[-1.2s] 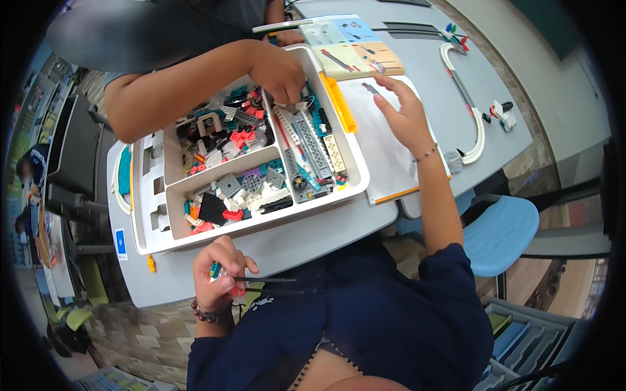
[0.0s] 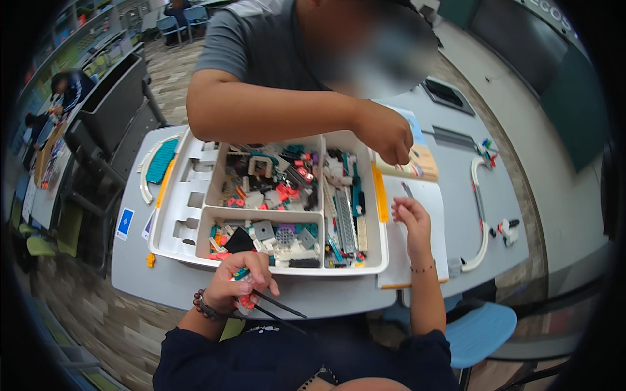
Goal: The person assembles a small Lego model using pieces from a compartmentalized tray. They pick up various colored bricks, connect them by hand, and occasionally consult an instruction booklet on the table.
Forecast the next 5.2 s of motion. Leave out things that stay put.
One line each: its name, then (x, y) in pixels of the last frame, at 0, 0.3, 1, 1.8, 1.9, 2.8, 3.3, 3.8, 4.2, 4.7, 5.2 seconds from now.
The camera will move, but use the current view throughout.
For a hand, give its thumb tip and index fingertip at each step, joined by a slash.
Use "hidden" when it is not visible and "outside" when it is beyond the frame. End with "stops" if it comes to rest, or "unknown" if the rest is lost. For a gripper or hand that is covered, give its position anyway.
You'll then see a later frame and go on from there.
small Lego assembly with two black axles: (246, 295) (245, 293) (246, 293) (190, 296) (179, 293) (159, 273) (156, 274) (156, 274) (159, 273) stops
black square Lego plate: (240, 241) (240, 241) (240, 241) (240, 241) (240, 241) (240, 241) (240, 241) (240, 241) (244, 250) (275, 258) (279, 244)
long white Lego brick: (302, 254) (302, 254) (302, 254) (302, 254) (302, 254) (290, 255) (292, 243) (282, 242) hidden hidden hidden
left hand: (248, 286)/(257, 281) (240, 285)/(247, 281) (240, 284)/(248, 279) (194, 310)/(202, 299) (182, 307)/(189, 296) (159, 289)/(165, 280) (158, 289)/(162, 281) (159, 289)/(166, 282) (158, 289)/(169, 280) (159, 294)/(165, 285) (161, 295)/(168, 283)
right hand: (402, 207)/(396, 199) (424, 197)/(422, 187) (392, 183)/(393, 178) (458, 198)/(462, 202) (459, 199)/(463, 203) (301, 248)/(303, 244) (307, 239)/(304, 234) (302, 239)/(290, 232) (263, 249)/(244, 238) (297, 248)/(282, 242) (255, 247)/(233, 241)

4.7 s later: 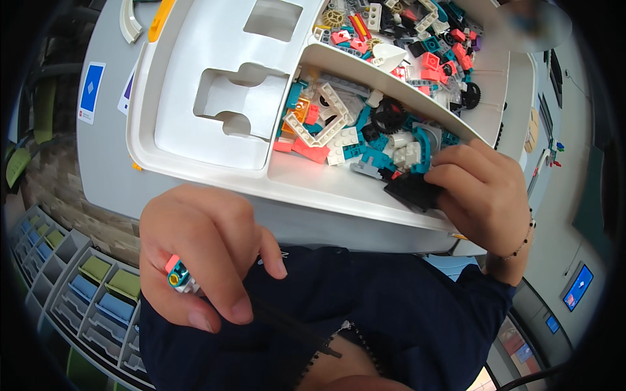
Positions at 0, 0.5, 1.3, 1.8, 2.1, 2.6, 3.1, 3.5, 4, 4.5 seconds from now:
small Lego assembly with two black axles: (186, 279) (193, 273) (180, 277) (190, 278) (202, 270) (214, 268) (251, 376) (402, 325) (488, 286) (499, 187)
black square Lego plate: (414, 189) (429, 170) (451, 140) (447, 154) (439, 141) (435, 165) (430, 152) stops
white angled Lego beam frame: (318, 116) (315, 114) (463, 166) (339, 126) stops
gray square Lego plate: (400, 123) (400, 123) (400, 123) (410, 132) (416, 137) (424, 138) hidden hidden hidden hidden
left hand: (209, 323)/(226, 311) (214, 321)/(232, 305) (201, 320)/(224, 312) (207, 316)/(225, 297) (218, 307)/(235, 287) (227, 298)/(248, 277) outside/(309, 385) (387, 381)/(412, 380) (441, 359)/(506, 308) outside
right hand: (449, 189)/(445, 178) (379, 150)/(343, 126) (460, 195)/(462, 175) (462, 174)/(454, 138) (454, 155)/(447, 131) (448, 180)/(446, 139) (405, 293)/(428, 264) (387, 314)/(404, 268) (474, 292)/(499, 255) (495, 195)/(498, 195)

